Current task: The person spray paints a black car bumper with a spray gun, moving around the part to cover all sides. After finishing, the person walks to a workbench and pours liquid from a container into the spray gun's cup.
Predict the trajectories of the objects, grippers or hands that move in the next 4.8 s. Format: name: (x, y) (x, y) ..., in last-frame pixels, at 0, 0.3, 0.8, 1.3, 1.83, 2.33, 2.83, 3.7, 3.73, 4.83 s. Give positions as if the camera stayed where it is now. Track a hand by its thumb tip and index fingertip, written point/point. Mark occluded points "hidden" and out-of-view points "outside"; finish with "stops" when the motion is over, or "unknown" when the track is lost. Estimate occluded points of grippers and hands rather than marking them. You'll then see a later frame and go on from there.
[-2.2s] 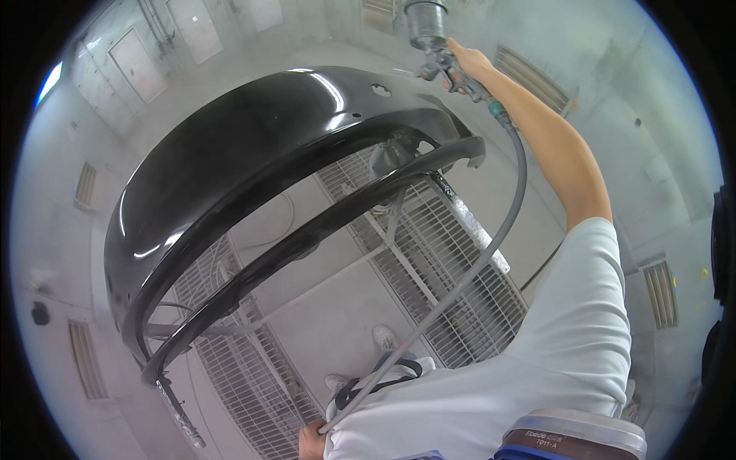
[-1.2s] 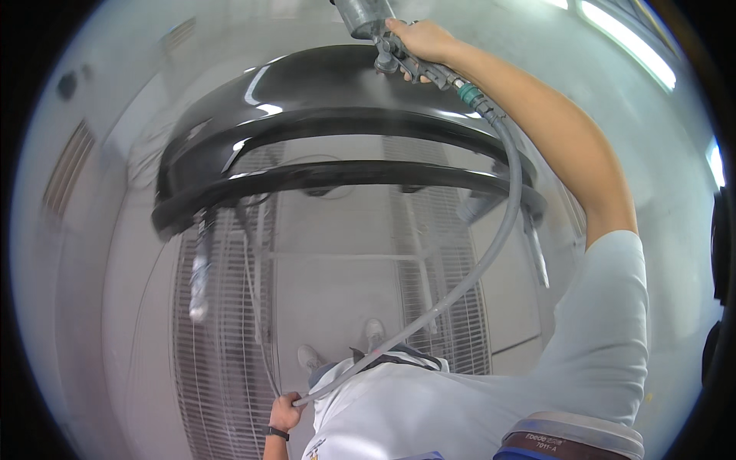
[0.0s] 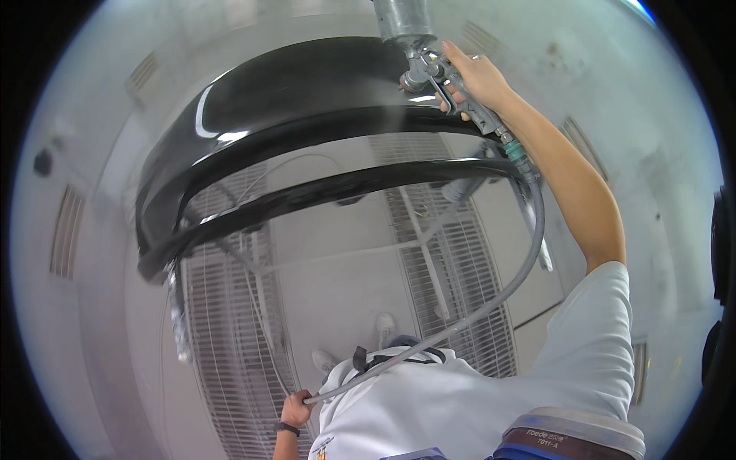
paint spray gun: (421, 58) (536, 103) (554, 134) (316, 111) (162, 196) (492, 119) (567, 145) (583, 192) (585, 196) (572, 297)
grey air hose: (489, 306) (524, 287) (500, 277) (423, 325) (365, 340) (464, 316) (514, 277) (523, 283) (522, 285) (538, 326)
left hand: (317, 401)/(310, 401) (333, 381)/(325, 380) (326, 375)/(320, 374) (293, 403)/(288, 401) (297, 427)/(291, 426) (300, 384)/(293, 385) (342, 356)/(332, 359) (361, 329)/(351, 329) (364, 329)/(353, 330) (358, 301)/(345, 308)
right hand: (440, 41)/(434, 76) (553, 98)/(538, 117) (561, 133)/(553, 152) (333, 119)/(354, 146) (172, 209)/(200, 198) (508, 130)/(500, 148) (574, 151)/(566, 162) (595, 198)/(578, 204) (595, 203)/(580, 210) (572, 301)/(567, 308)

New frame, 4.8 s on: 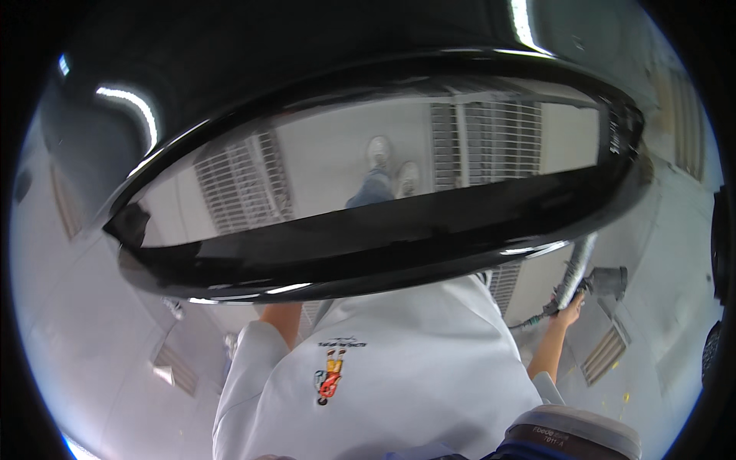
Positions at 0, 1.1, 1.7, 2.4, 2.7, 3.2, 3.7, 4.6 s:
paint spray gun: (587, 286) hidden (555, 277) (533, 286) (525, 281) (513, 280) (526, 279) (494, 299)
grey air hose: (520, 325) (445, 215) (445, 229) (439, 224) (435, 222) (419, 211) (411, 223) (360, 279)
left hand: (338, 229)/(327, 228) (368, 231)/(353, 232) (360, 240)/(344, 243) (358, 232)/(344, 230) (350, 229)/(336, 227) (346, 233)/(353, 225) (343, 246)/(332, 244) (313, 298)/(310, 292)
right hand: (582, 293)/(575, 290) (577, 266)/(570, 264) (557, 278)/(548, 275) (531, 291)/(521, 288) (523, 288)/(513, 285) (514, 286)/(505, 282) (524, 285)/(515, 281) (490, 305)/(488, 301)

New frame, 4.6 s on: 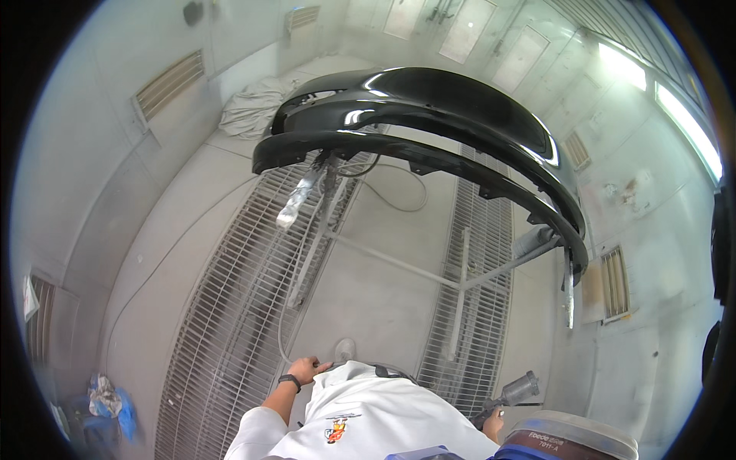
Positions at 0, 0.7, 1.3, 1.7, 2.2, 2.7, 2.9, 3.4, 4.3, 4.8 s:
paint spray gun: (501, 402) (428, 410) (301, 330) (266, 303) (185, 270) (176, 231) (174, 213) (179, 157) (174, 175) (205, 136)
grey air hose: (385, 368) (310, 399) (215, 305) (208, 246) (205, 200) (219, 174) (219, 168) (224, 144) (209, 150) (208, 139)
left hand: (331, 366)/(316, 368) (263, 391)/(249, 389) (169, 296)/(161, 298) (167, 225)/(159, 228) (198, 164)/(195, 165) (230, 136)/(228, 134) (239, 134)/(240, 132) (256, 125)/(260, 124) (241, 128)/(246, 126) (246, 127)/(249, 128)
right hand: (499, 406)/(494, 409) (423, 421)/(419, 426) (290, 348)/(302, 343) (252, 309)/(255, 313) (175, 264)/(176, 267) (168, 221)/(171, 226) (167, 202)/(171, 214) (175, 145)/(175, 158) (166, 164)/(170, 178) (189, 128)/(197, 145)

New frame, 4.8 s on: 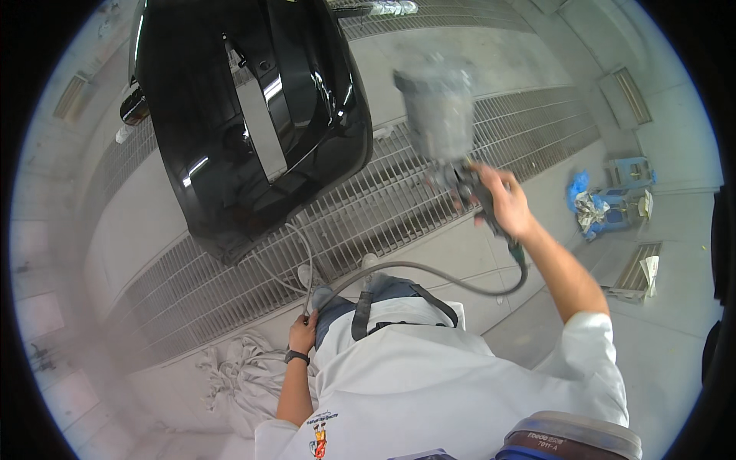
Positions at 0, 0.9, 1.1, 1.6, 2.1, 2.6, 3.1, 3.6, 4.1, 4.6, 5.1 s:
paint spray gun: (449, 164) (448, 211) (462, 244) (460, 248) (454, 241) (457, 212) (356, 101) (315, 86) (317, 47) (378, 41) (346, 24)
grey air hose: (408, 266) (405, 286) (405, 288) (397, 285) (389, 284) (377, 285) (332, 281) (311, 279) (308, 273) (312, 280) (306, 276)
left hand: (317, 312)/(309, 320) (318, 325)/(309, 332) (318, 324)/(309, 331) (311, 321)/(302, 329) (309, 327)/(299, 334) (290, 318)/(281, 321) (248, 321)/(247, 330) stops
right hand: (484, 165)/(462, 171) (476, 208)/(467, 214) (482, 248)/(471, 249) (478, 254)/(468, 258) (472, 247)/(463, 252) (476, 222)/(464, 224) (379, 98)/(380, 120) (341, 77)/(339, 106) (342, 41)/(342, 70) (388, 39)/(391, 69) (354, 15)/(370, 49)

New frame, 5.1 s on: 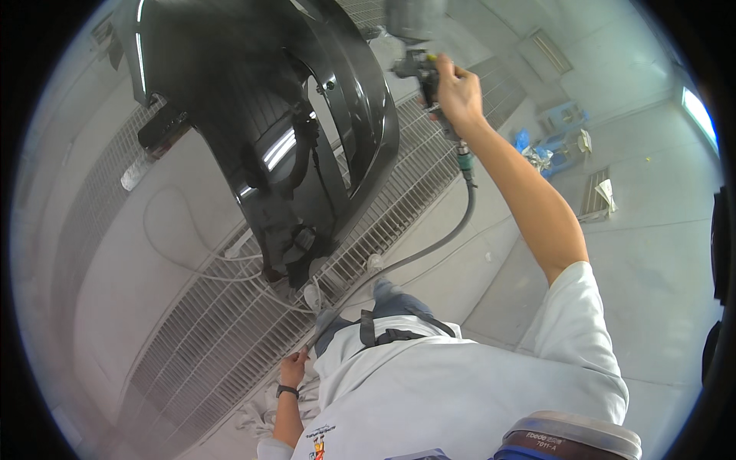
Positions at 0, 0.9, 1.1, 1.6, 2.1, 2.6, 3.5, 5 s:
paint spray gun: (417, 55) (399, 53) outside (461, 157) (451, 94) (478, 167) (468, 194) (441, 228)
grey air hose: (397, 266) (429, 258) (418, 188) (450, 303) (434, 267) (426, 278) (438, 259) (433, 264)
left hand: (305, 350)/(307, 360) (330, 338)/(326, 345) (337, 330)/(338, 338) (327, 348)/(322, 352) (318, 349)/(317, 358) (317, 358)/(316, 369) (404, 345)/(401, 361) (415, 311)/(410, 331)
right hand: (437, 53)/(429, 75) (418, 41)/(423, 65) outside (485, 149)/(479, 163) (479, 99)/(470, 116) (504, 171)/(484, 171) (480, 195)/(472, 199) (464, 233)/(458, 225)

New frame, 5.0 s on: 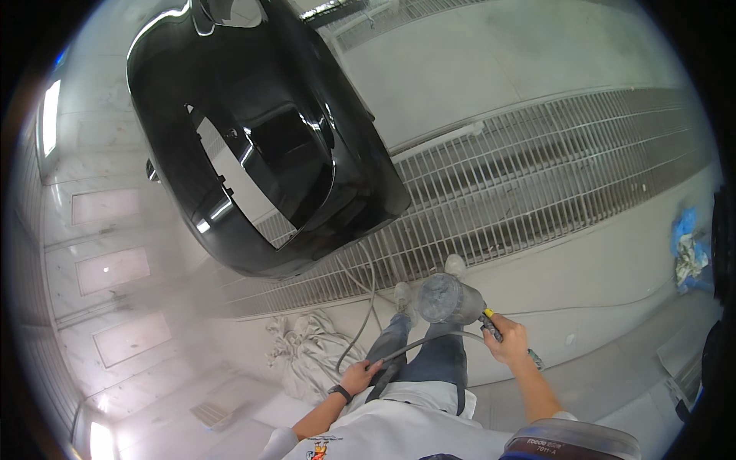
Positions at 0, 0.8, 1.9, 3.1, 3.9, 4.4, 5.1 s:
paint spray gun: (466, 308) (461, 311) (524, 227) (474, 281) (369, 293) (190, 5) (549, 247)
grey air hose: (431, 338) (397, 305) (481, 295) (409, 285) (394, 340) (349, 301) (428, 330)
left hand: (382, 362)/(371, 371) (395, 307)/(394, 308) (475, 306)/(477, 313) (389, 302)/(389, 306) (365, 315)/(368, 314) (364, 326)/(371, 326) (367, 333)/(372, 331)
right hand: (486, 333)/(491, 318) (486, 332)/(490, 304) (557, 221)/(538, 204) (500, 300)/(496, 272) (348, 349)/(392, 313) (170, 8)/outside (562, 265)/(571, 242)

